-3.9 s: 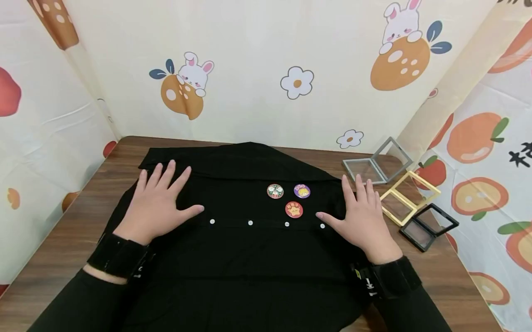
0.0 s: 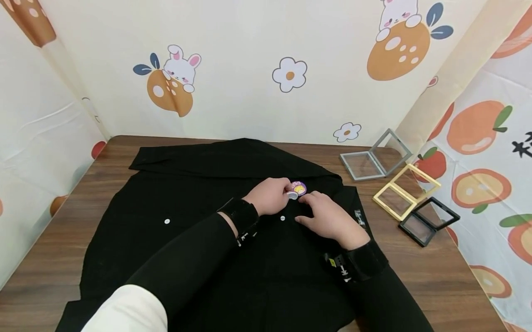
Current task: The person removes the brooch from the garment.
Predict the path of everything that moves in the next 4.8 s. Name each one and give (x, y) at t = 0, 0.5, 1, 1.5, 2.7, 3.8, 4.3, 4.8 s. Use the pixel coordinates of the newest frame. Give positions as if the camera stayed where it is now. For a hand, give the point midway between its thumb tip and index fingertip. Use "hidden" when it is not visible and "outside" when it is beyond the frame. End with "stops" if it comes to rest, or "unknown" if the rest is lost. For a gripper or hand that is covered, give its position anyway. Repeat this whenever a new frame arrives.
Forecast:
right hand: (298, 211) (289, 211) (287, 215) stops

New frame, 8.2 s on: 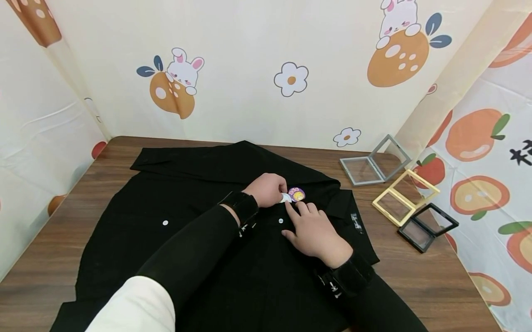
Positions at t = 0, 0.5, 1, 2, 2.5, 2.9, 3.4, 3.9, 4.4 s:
red round brooch with yellow star: (285, 197) (281, 197) (278, 198) (277, 197) (278, 193) (278, 186) (273, 183) (270, 188) (273, 190)
left hand: (283, 197) (279, 196) (277, 196) (277, 190) (278, 187) (275, 181) (266, 185) (262, 189) (265, 194)
right hand: (283, 218) (283, 219) (283, 220) (283, 221) (284, 221) (287, 211) (278, 187) (269, 189) (273, 190)

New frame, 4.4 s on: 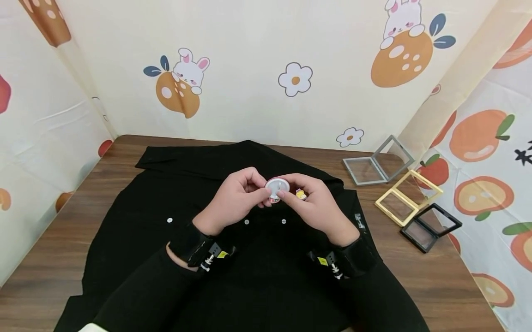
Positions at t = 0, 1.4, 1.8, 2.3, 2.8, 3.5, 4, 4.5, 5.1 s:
red round brooch with yellow star: (277, 188) (280, 187) (278, 187) (277, 187) (275, 189) (274, 187) (281, 195) (283, 200) (289, 205)
left hand: (269, 192) (271, 192) (270, 191) (270, 189) (269, 188) (267, 186) (274, 195) (277, 199) (280, 206)
right hand: (277, 188) (278, 187) (277, 186) (277, 187) (280, 187) (283, 187) (282, 190) (279, 201) (284, 207)

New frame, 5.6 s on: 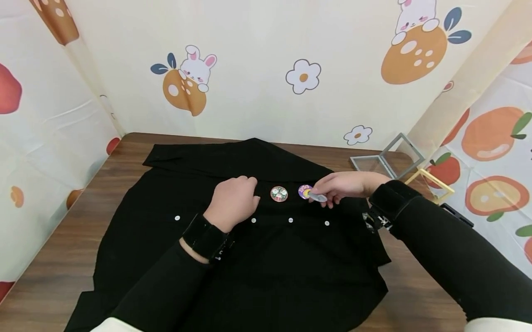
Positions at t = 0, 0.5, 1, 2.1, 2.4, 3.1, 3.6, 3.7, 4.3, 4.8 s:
red round brooch with yellow star: (318, 196) (350, 171) (363, 153) (375, 156) (368, 162) (368, 167) stops
right hand: (312, 197) (346, 169) (363, 150) (380, 158) (373, 166) (372, 171) (359, 162) (349, 164) (312, 178) (293, 187)

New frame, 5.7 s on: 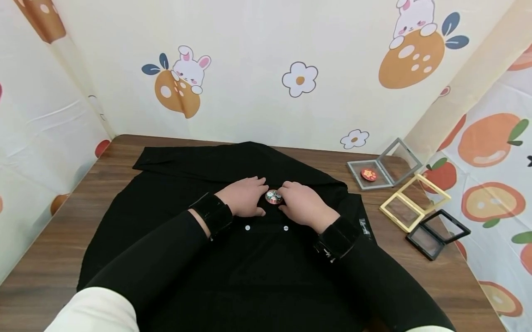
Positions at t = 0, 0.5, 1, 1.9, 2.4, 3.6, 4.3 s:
green, white and red round brooch: (274, 196) (272, 196) (272, 195) (273, 191) (274, 186) stops
right hand: (279, 203) (277, 201) (278, 199) (278, 193) (277, 188) (276, 183) (276, 192)

